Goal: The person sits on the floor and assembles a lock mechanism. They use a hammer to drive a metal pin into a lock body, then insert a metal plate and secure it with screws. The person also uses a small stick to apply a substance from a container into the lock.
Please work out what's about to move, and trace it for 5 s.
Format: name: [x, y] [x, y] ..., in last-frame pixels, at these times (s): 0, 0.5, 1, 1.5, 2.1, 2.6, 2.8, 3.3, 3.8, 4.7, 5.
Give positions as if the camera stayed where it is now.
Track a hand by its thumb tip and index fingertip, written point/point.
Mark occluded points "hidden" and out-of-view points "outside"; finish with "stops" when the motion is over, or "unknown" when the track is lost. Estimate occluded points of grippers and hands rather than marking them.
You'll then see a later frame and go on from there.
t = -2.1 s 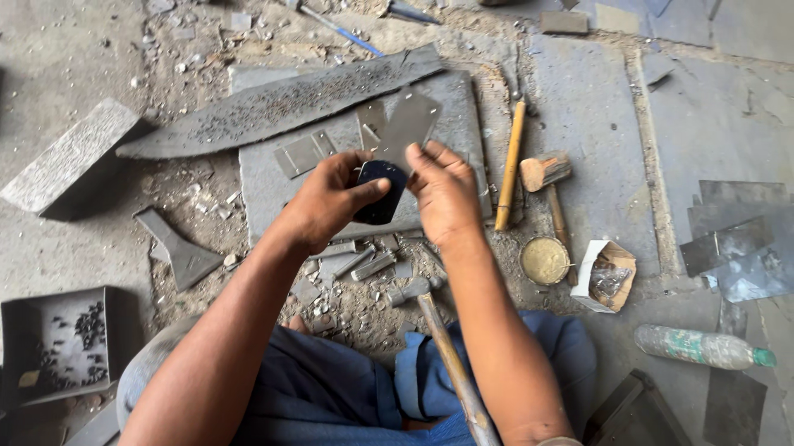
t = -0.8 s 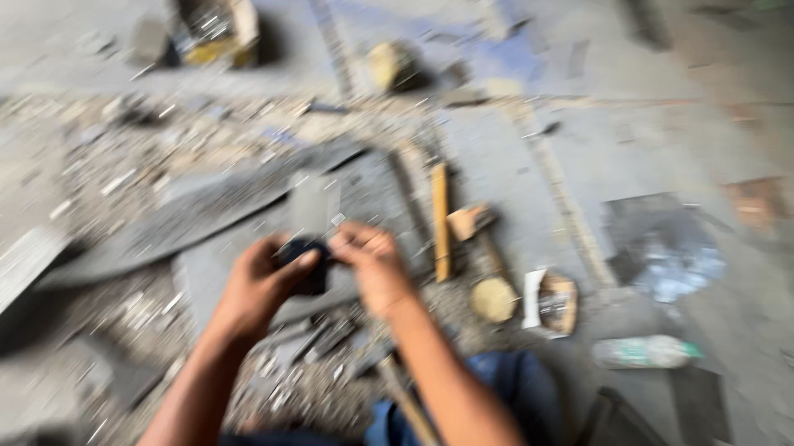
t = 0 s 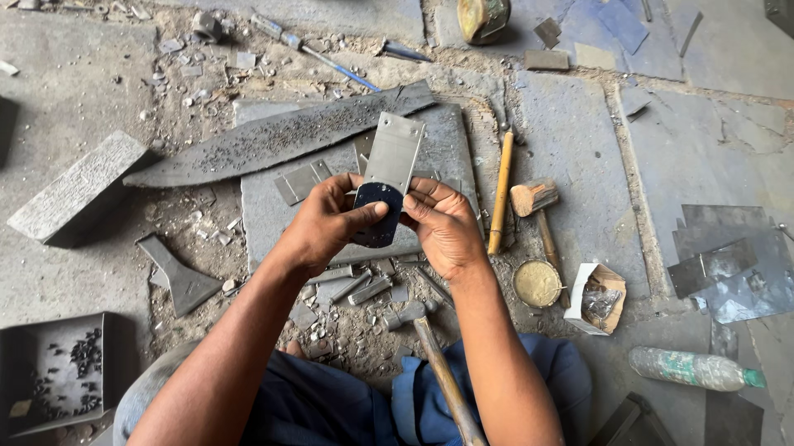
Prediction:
black lock body: [376, 214] [373, 213] [249, 145] [284, 161] [340, 201] [356, 226] [358, 228] stops
long metal plate: [395, 151] [390, 148] [189, 84] [244, 95] [322, 140] [344, 166] [348, 169] stops
short scored metal plate: [301, 182] [301, 182] [298, 193] [328, 226] [371, 273] [367, 278] [367, 280] stops
left hand: [382, 207]/[377, 193] [379, 203]/[377, 192] [242, 129]/[234, 125] [279, 147]/[272, 144] [339, 187]/[336, 182] [358, 213]/[352, 208] [358, 216]/[352, 212] [359, 218]/[353, 214] [369, 235]/[359, 217] stops
right hand: [412, 200]/[409, 183] [406, 196]/[402, 179] [325, 197]/[328, 171] [307, 213]/[324, 190] [386, 282]/[385, 267] [376, 283]/[378, 271] [375, 282]/[375, 266] [374, 277]/[383, 245] [377, 280]/[385, 250] stops

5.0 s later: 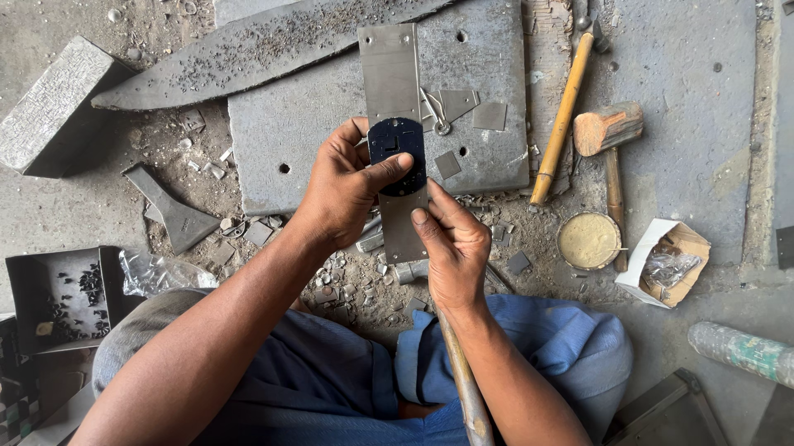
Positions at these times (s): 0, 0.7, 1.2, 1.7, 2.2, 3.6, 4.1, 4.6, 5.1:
black lock body: [397, 156] [396, 158] [398, 158] [397, 159] [399, 164] [423, 200] [420, 198] [411, 184] [417, 187]
long metal plate: [388, 72] [387, 75] [388, 76] [388, 76] [394, 82] [438, 127] [432, 124] [415, 108] [424, 108]
short scored metal plate: [403, 228] [403, 229] [404, 227] [404, 227] [403, 233] [412, 263] [414, 262] [409, 249] [414, 251]
small wooden stick: [622, 249] [622, 249] [622, 249] [622, 249] [622, 249] [622, 249] [622, 249] [622, 249] [640, 252]
left hand: [405, 159]/[393, 136] [404, 160]/[392, 137] [406, 161]/[394, 139] [405, 161]/[393, 139] [407, 166]/[394, 144] [429, 205]/[425, 184] [424, 201]/[419, 176] [417, 188]/[412, 163] [423, 190]/[420, 166]
right hand: [415, 216]/[428, 182] [415, 217]/[427, 183] [418, 215]/[427, 182] [418, 214]/[428, 180] [421, 212]/[433, 176] [442, 208]/[452, 176] [459, 196]/[467, 168] [650, 226]/[652, 221] [634, 246]/[639, 242]

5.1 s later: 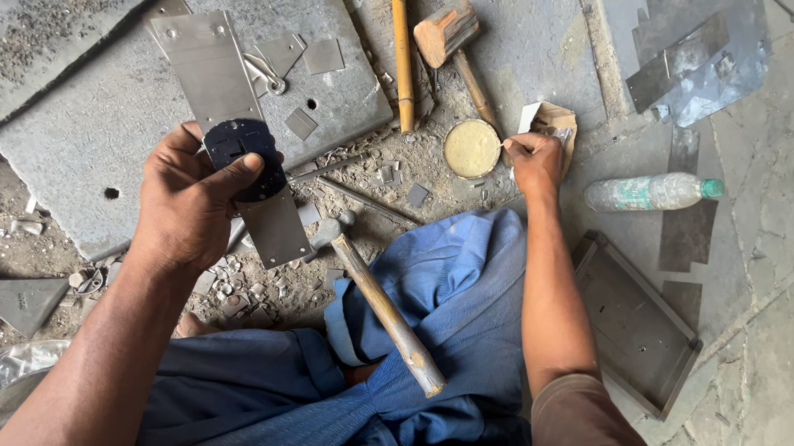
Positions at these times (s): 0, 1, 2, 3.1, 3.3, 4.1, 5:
black lock body: [246, 160] [249, 162] [260, 165] [251, 161] [240, 155] [230, 150] [246, 160]
long metal plate: [205, 68] [213, 73] [229, 76] [211, 70] [189, 67] [177, 63] [201, 69]
small wooden stick: [500, 145] [479, 146] [184, 142] [177, 153] [194, 183] [182, 211] [155, 158]
left hand: [253, 161]/[238, 136] [258, 160]/[241, 142] [269, 164]/[255, 145] [258, 158]/[245, 138] [245, 150]/[227, 127] [235, 146]/[217, 123] [252, 154]/[234, 133]
right hand: [505, 142]/[509, 137] [488, 140]/[491, 134] [259, 127]/[265, 124] [283, 135]/[284, 128] [287, 160]/[286, 154] [260, 185]/[261, 180] [263, 133]/[264, 125]

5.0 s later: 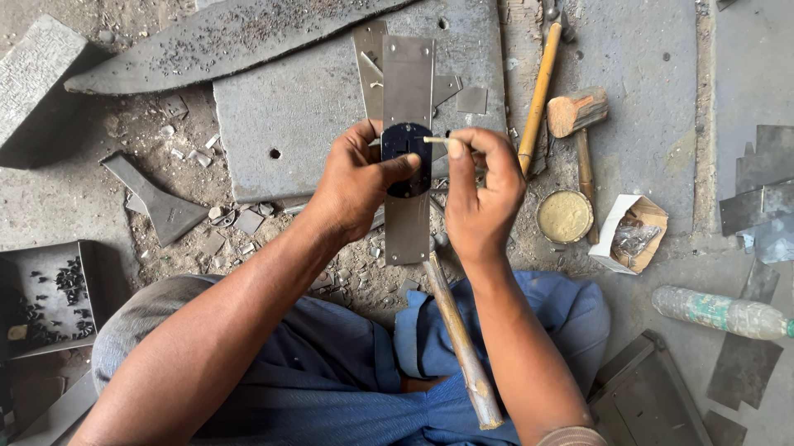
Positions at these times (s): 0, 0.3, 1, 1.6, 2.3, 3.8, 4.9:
black lock body: [406, 160] [408, 162] [410, 160] [402, 156] [395, 152] [388, 144] [382, 122]
long metal plate: [408, 81] [412, 82] [413, 80] [395, 80] [381, 76] [382, 67] [371, 40]
short scored metal plate: [407, 230] [408, 233] [411, 231] [407, 227] [396, 218] [393, 206] [391, 191]
small wooden stick: [437, 140] [422, 127] [424, 127] [540, 131] [569, 184] hidden hidden
left hand: [415, 157]/[405, 136] [418, 161]/[408, 140] [418, 160]/[409, 140] [413, 157]/[400, 136] [406, 152]/[396, 129] [394, 142]/[382, 123] [388, 121]/[373, 101]
right hand: [454, 145]/[456, 139] [439, 128]/[439, 125] [441, 132]/[442, 129] [558, 141]/[558, 137] [573, 188]/[574, 180] [423, 186]/[411, 171] [402, 168]/[392, 166]

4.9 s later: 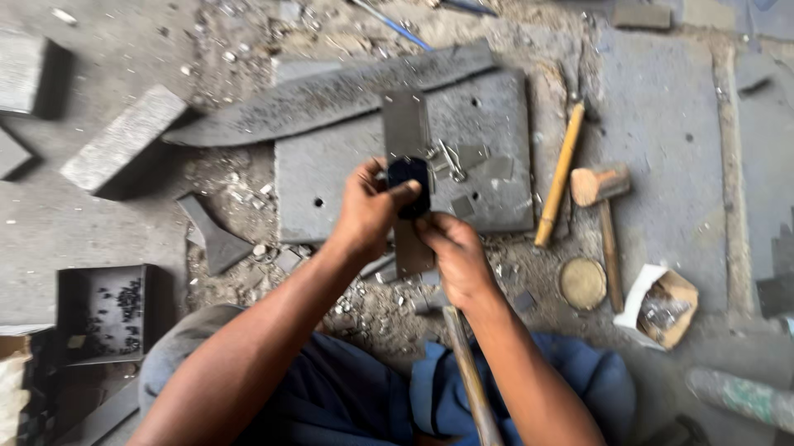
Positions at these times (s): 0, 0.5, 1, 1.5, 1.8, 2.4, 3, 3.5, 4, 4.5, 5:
black lock body: [408, 187] [326, 129] [343, 144] [361, 156] [347, 144] [313, 158] [311, 150] [321, 151] stops
long metal plate: [404, 124] [299, 88] [327, 103] [340, 122] [329, 118] [356, 132] stops
short scored metal plate: [413, 247] [437, 229] [414, 175] [492, 201] [477, 205] [395, 200] [395, 200] [395, 200] [395, 200] [395, 200] [350, 210]
thin steel punch: [471, 283] [471, 283] [471, 283] [471, 283] [471, 283] [468, 275] [464, 267] [530, 204] [446, 171] [231, 135] [279, 159]
left hand: [414, 186]/[402, 170] [334, 123]/[314, 108] [350, 141]/[333, 127] [366, 151]/[341, 138] [352, 142]/[323, 127] [295, 157]/[284, 125] [298, 145]/[276, 127] [337, 162]/[326, 135] [437, 234]/[431, 199] [239, 114]/[245, 118] [267, 144]/[257, 134]
right hand: [423, 226]/[415, 224] [444, 212]/[445, 214] [424, 162]/[421, 165] [506, 191]/[502, 185] [450, 223]/[464, 201] [397, 224]/[402, 174] [474, 280]/[486, 274] [515, 225]/[521, 216] [449, 175]/[450, 156] [405, 221]/[420, 175] [362, 226]/[367, 181]

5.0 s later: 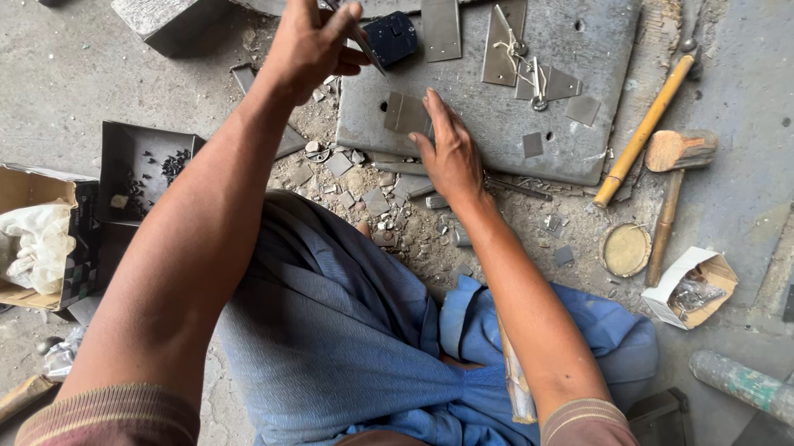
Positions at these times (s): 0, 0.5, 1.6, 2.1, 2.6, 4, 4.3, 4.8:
thin steel punch: [356, 31] [338, 38] [334, 53] [329, 52] [337, 53] [335, 101] [341, 103] [352, 99]
ball-peen hammer with worn wooden handle: [510, 359] [510, 359] [502, 321] [502, 325] [493, 324] [454, 183] [549, 197] [479, 169]
left hand: [349, 8]/outside [356, 32]/[339, 26] [362, 41]/[346, 26] [364, 39]/[349, 28] [389, 55]/[380, 34] [400, 103]/[388, 93] stops
right hand: [414, 135]/[436, 87] [406, 131]/[429, 79] [495, 279]/[488, 255] [493, 276]/[484, 258] [478, 280]/[488, 240] [526, 172]/[539, 101] [525, 166]/[597, 74] [490, 155]/[552, 53]

